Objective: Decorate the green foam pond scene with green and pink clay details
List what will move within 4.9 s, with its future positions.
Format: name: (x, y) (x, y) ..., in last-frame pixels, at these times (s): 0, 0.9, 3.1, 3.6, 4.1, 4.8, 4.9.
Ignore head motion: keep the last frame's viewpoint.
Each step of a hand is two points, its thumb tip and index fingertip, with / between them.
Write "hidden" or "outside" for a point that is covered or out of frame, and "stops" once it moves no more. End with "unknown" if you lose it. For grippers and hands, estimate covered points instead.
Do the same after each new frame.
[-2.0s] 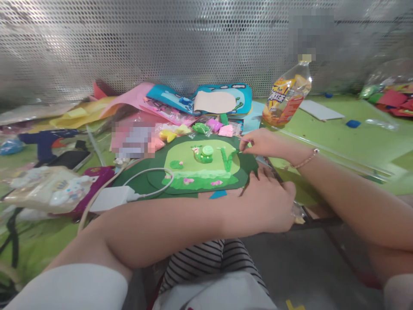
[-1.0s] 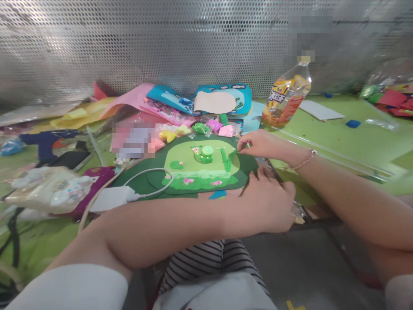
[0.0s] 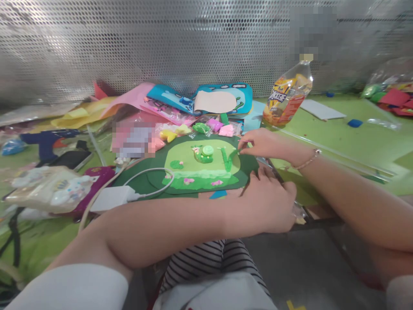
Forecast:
left hand: (293, 209)/(280, 189) (291, 209)/(281, 189) (295, 210)/(281, 185) (297, 210)/(281, 185) (292, 210)/(280, 188) (282, 208)/(276, 187) (282, 208)/(276, 187)
right hand: (242, 151)/(241, 152) (245, 150)/(240, 154) (251, 158)/(253, 163) unknown

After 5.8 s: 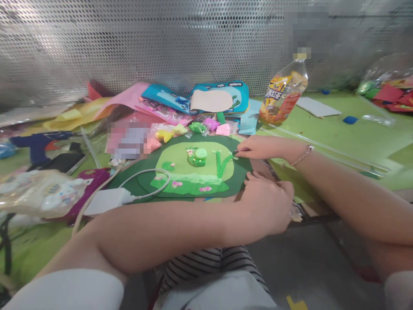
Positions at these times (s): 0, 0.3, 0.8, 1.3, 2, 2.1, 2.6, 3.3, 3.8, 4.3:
right hand: (238, 156)/(249, 159) (238, 156)/(249, 160) (236, 157)/(248, 160) (236, 160)/(248, 157) (238, 159)/(248, 156) (236, 157)/(248, 154) (230, 158)/(237, 150) stops

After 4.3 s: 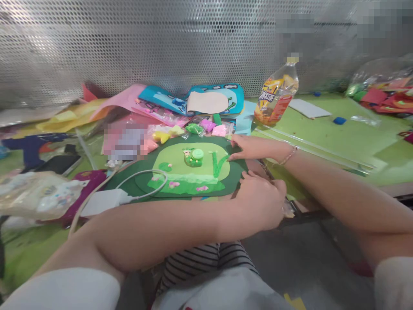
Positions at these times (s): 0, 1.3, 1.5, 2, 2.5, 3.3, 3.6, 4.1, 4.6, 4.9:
right hand: (229, 159)/(234, 149) (232, 155)/(236, 150) (232, 156)/(235, 150) (232, 156)/(235, 150) (233, 155)/(234, 150) (194, 144)/(189, 147) (153, 133)/(134, 132) (146, 133)/(137, 131) (216, 139)/(215, 143) (232, 147)/(243, 150)

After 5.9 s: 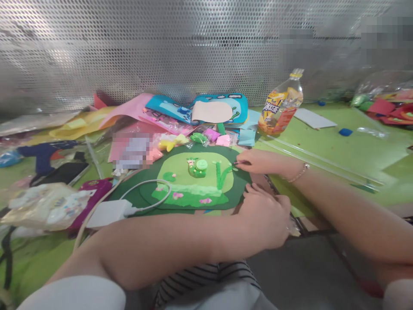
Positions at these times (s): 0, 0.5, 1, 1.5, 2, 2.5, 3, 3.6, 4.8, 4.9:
right hand: (240, 166)/(248, 169) (243, 169)/(253, 170) (243, 171)/(251, 172) (242, 167)/(252, 165) (236, 171)/(249, 168) (235, 164)/(249, 167) (234, 169)/(247, 169) (232, 170)/(245, 170) (242, 165)/(249, 171) (242, 166)/(248, 173)

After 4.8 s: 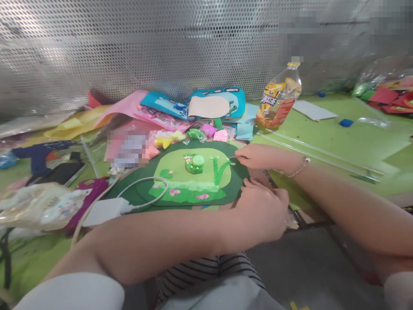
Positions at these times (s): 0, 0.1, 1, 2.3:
right hand: (239, 160)/(247, 166) (239, 161)/(246, 168) (239, 164)/(246, 168) (229, 161)/(237, 164)

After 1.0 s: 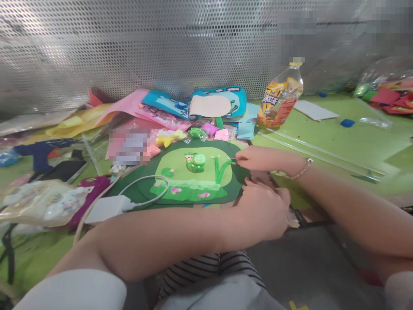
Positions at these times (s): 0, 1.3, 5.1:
right hand: (240, 163)/(247, 167) (230, 160)/(238, 163) unknown

